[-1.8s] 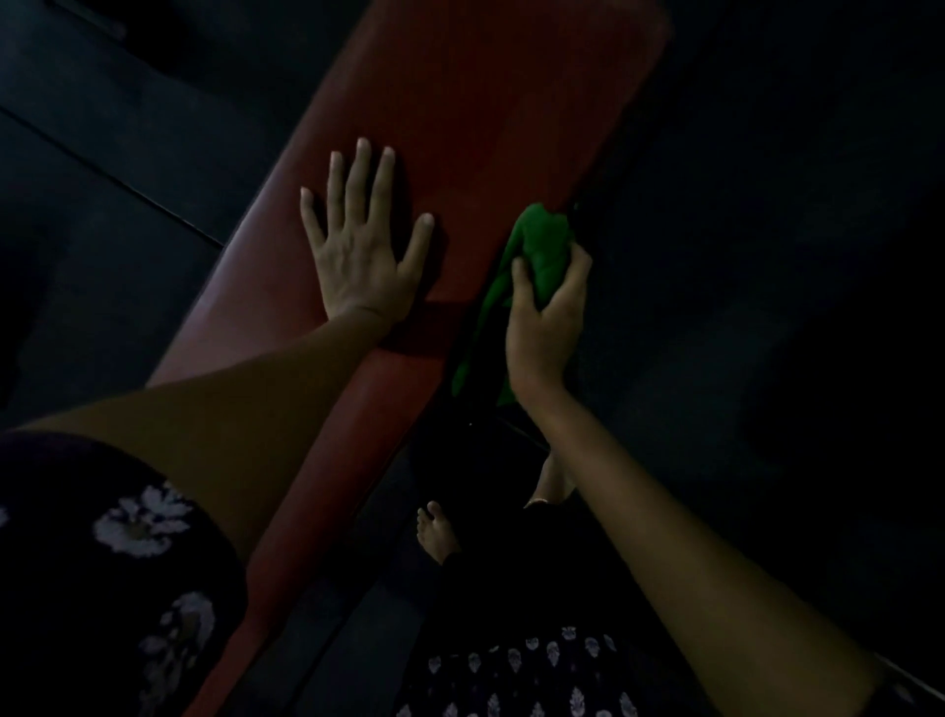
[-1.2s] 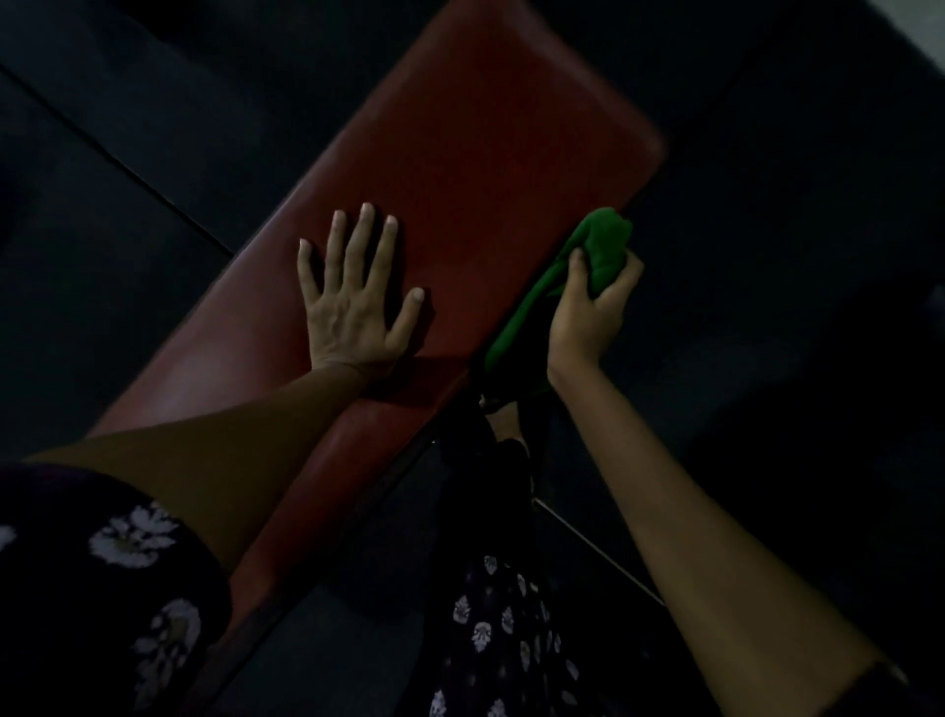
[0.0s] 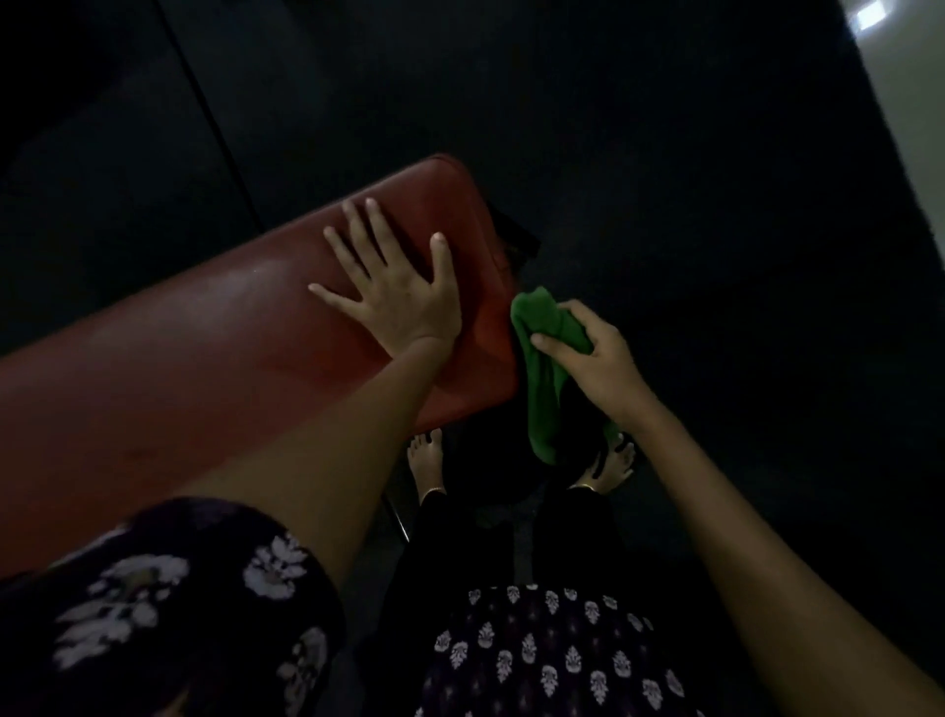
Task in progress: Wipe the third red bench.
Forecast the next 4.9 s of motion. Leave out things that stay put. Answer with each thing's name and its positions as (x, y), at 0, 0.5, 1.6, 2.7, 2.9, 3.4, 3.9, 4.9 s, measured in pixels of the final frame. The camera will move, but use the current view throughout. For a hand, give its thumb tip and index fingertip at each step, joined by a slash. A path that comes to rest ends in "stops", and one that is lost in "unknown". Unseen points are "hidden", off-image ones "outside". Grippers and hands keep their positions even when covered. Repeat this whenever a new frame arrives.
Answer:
green cleaning cloth: (549, 355) (524, 302) (378, 173) (316, 199) (362, 179) (263, 226) (203, 263) (89, 319)
left hand: (436, 233)/(366, 204) (421, 234)/(363, 207) (424, 235)/(362, 208) (226, 306)/(197, 354) (226, 304)/(200, 352) (227, 299)/(207, 347) (226, 302)/(211, 351) (57, 411)/(60, 475)
right hand: (529, 343)/(533, 333) (503, 280)/(512, 268) (344, 191)/(336, 191) (317, 211)/(297, 217) (346, 199)/(328, 208) (259, 238)/(246, 246) (198, 275)/(192, 274) (89, 329)/(79, 325)

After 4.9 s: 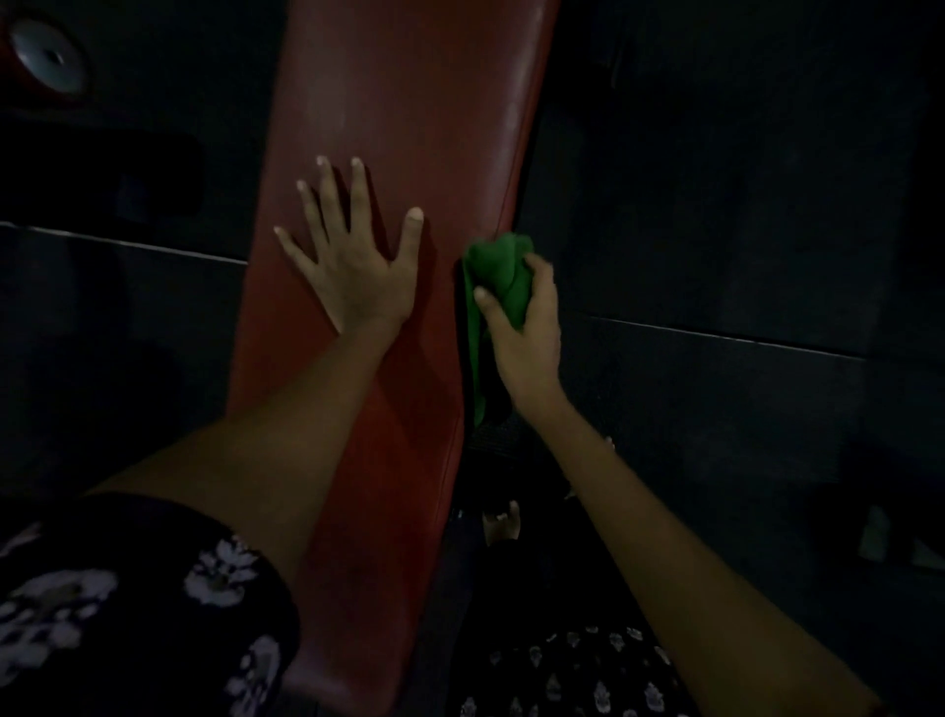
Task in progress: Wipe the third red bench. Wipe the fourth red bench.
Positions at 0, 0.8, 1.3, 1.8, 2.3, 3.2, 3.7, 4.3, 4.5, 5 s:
green cleaning cloth: (496, 288) (519, 129) (556, 6) outside outside outside outside outside hidden hidden
left hand: (410, 208)/(349, 160) (412, 210)/(353, 169) (417, 172)/(364, 151) outside outside outside outside outside unknown
right hand: (474, 296)/(507, 261) (514, 91)/(548, 61) outside outside outside outside outside outside unknown

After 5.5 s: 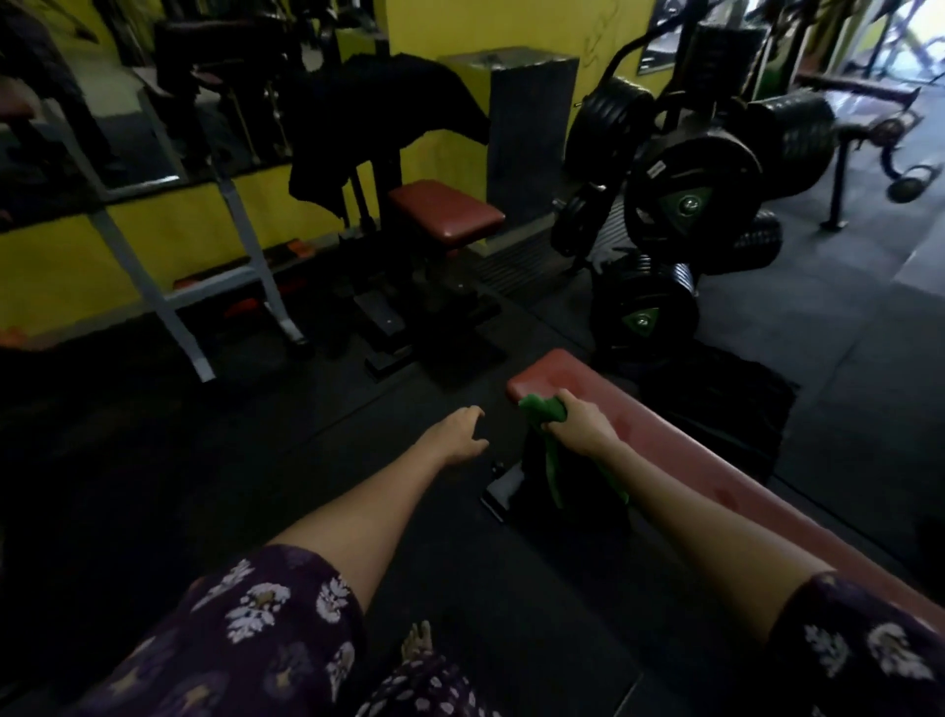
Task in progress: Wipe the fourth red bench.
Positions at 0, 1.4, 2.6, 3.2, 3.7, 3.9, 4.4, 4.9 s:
green cleaning cloth: (558, 441) (558, 363) (571, 378) (579, 378) (569, 397) (577, 412) (631, 413) (638, 426)
left hand: (487, 440)/(480, 412) (507, 353)/(511, 343) (532, 368)/(531, 362) (533, 365)/(532, 361) (530, 370)/(532, 363) (539, 365)/(540, 356) (560, 382)/(563, 370) (560, 384)/(562, 372)
right hand: (547, 423)/(553, 398) (549, 350)/(564, 344) (553, 370)/(559, 362) (561, 365)/(574, 359) (545, 391)/(561, 386) (567, 410)/(579, 401) (624, 394)/(642, 391) (633, 414)/(651, 409)

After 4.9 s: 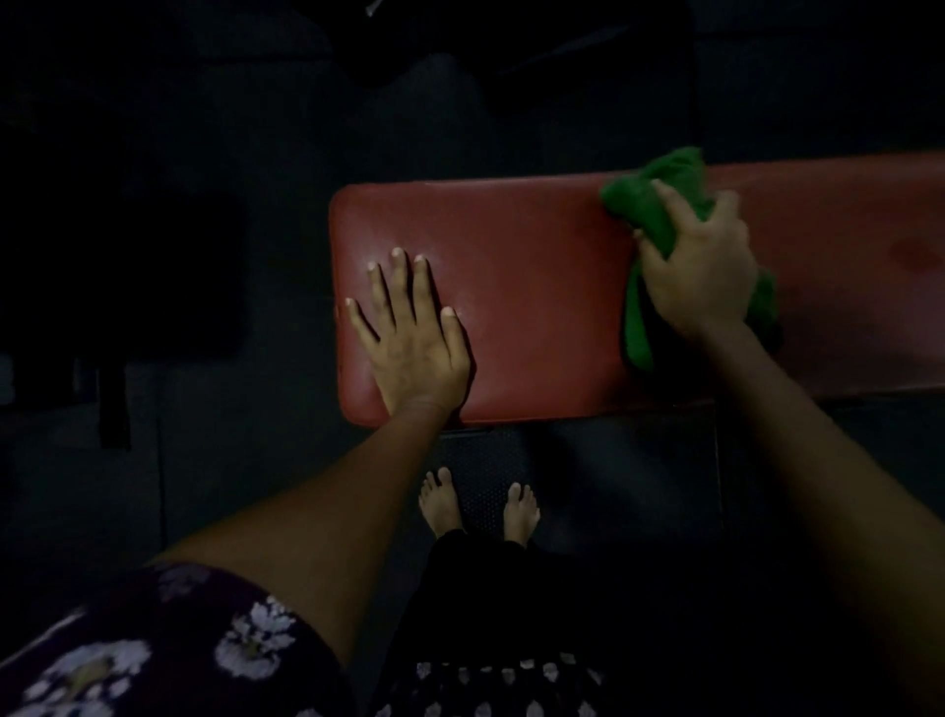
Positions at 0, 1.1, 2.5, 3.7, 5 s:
green cleaning cloth: (672, 248) (746, 316) (809, 340) (872, 251) outside
left hand: (443, 306)/(410, 257) (629, 296)/(588, 242) (624, 298)/(594, 247) (786, 287)/(746, 235) (923, 266)/(879, 209)
right hand: (641, 230)/(666, 177) (710, 304)/(712, 247) (777, 352)/(771, 289) (832, 237)/(836, 171) outside

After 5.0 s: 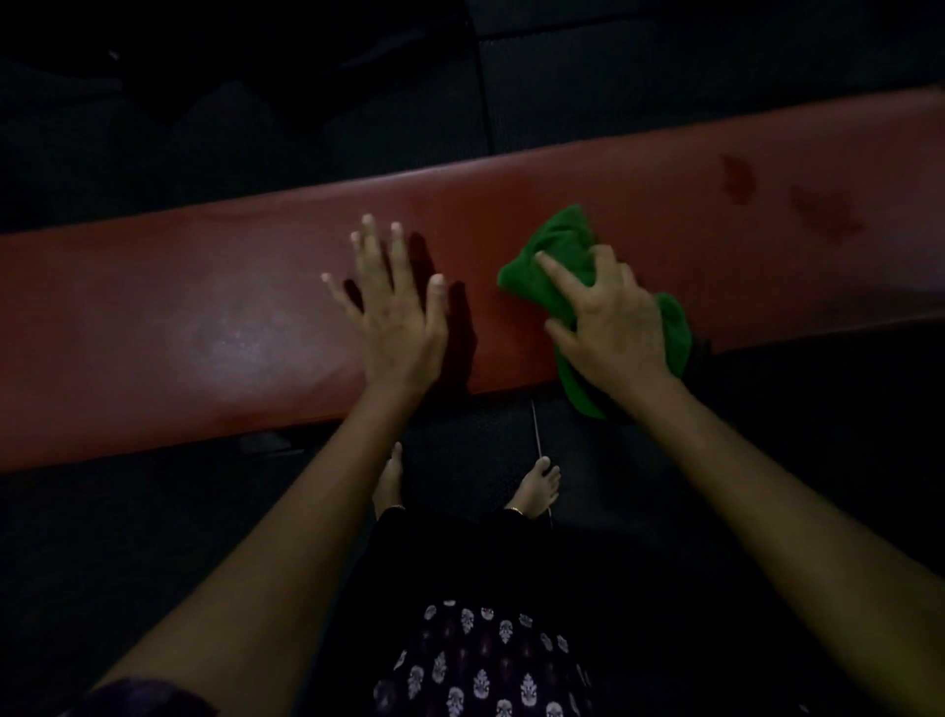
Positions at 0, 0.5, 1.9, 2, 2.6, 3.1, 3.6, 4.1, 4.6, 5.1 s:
green cleaning cloth: (583, 303) (578, 247) (703, 273) (682, 286) (812, 170) (824, 178) (861, 266) outside (887, 216) (875, 150)
left hand: (439, 272)/(392, 222) (476, 269)/(439, 221) (466, 266)/(437, 223) (473, 252)/(443, 213) (629, 224)/(567, 191) (630, 226)/(565, 193) (621, 226)/(564, 193) (776, 191)/(737, 141) (784, 193)/(732, 150) (779, 196)/(727, 155)
right hand: (557, 313)/(551, 248) (542, 239)/(531, 174) (669, 282)/(686, 213) (668, 300)/(661, 235) (784, 142)/(803, 91) (787, 163)/(808, 98) (829, 272)/(861, 210) (927, 250)/outside (851, 210)/(867, 145) (835, 124)/(849, 65)

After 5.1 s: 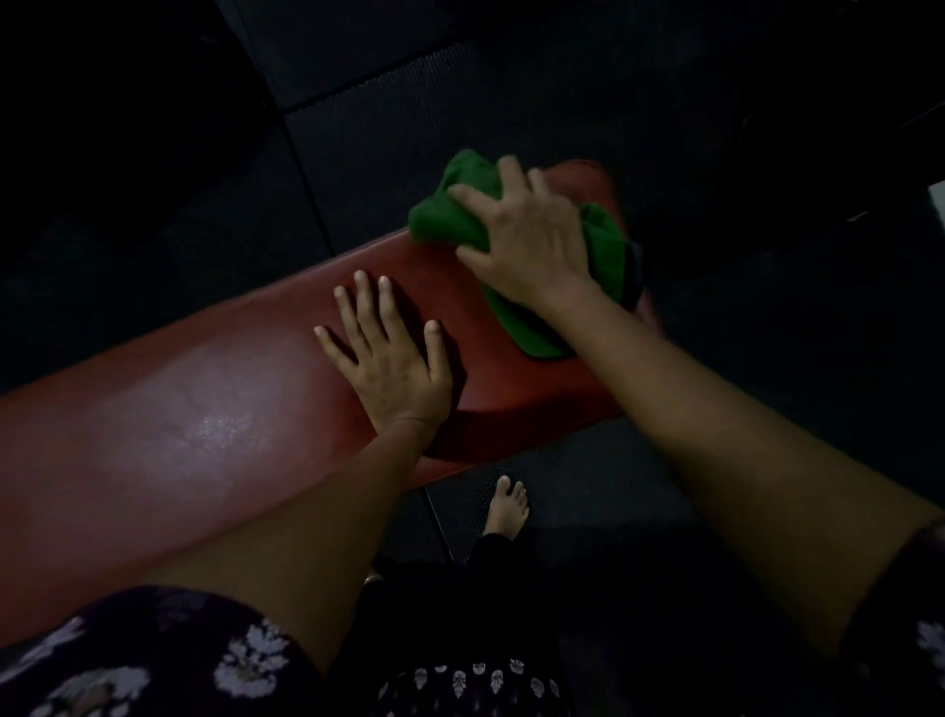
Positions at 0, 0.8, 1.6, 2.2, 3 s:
green cleaning cloth: (514, 248) (624, 251) (547, 311) (402, 336) (294, 391)
left hand: (428, 317)/(376, 280) (430, 317)/(379, 278) (405, 336)/(376, 277) (213, 428)/(176, 377) (81, 507)/(48, 449)
right hand: (455, 237)/(455, 171) (587, 208)/(631, 163) (512, 314)/(511, 244) (356, 330)/(370, 263) (249, 380)/(261, 318)

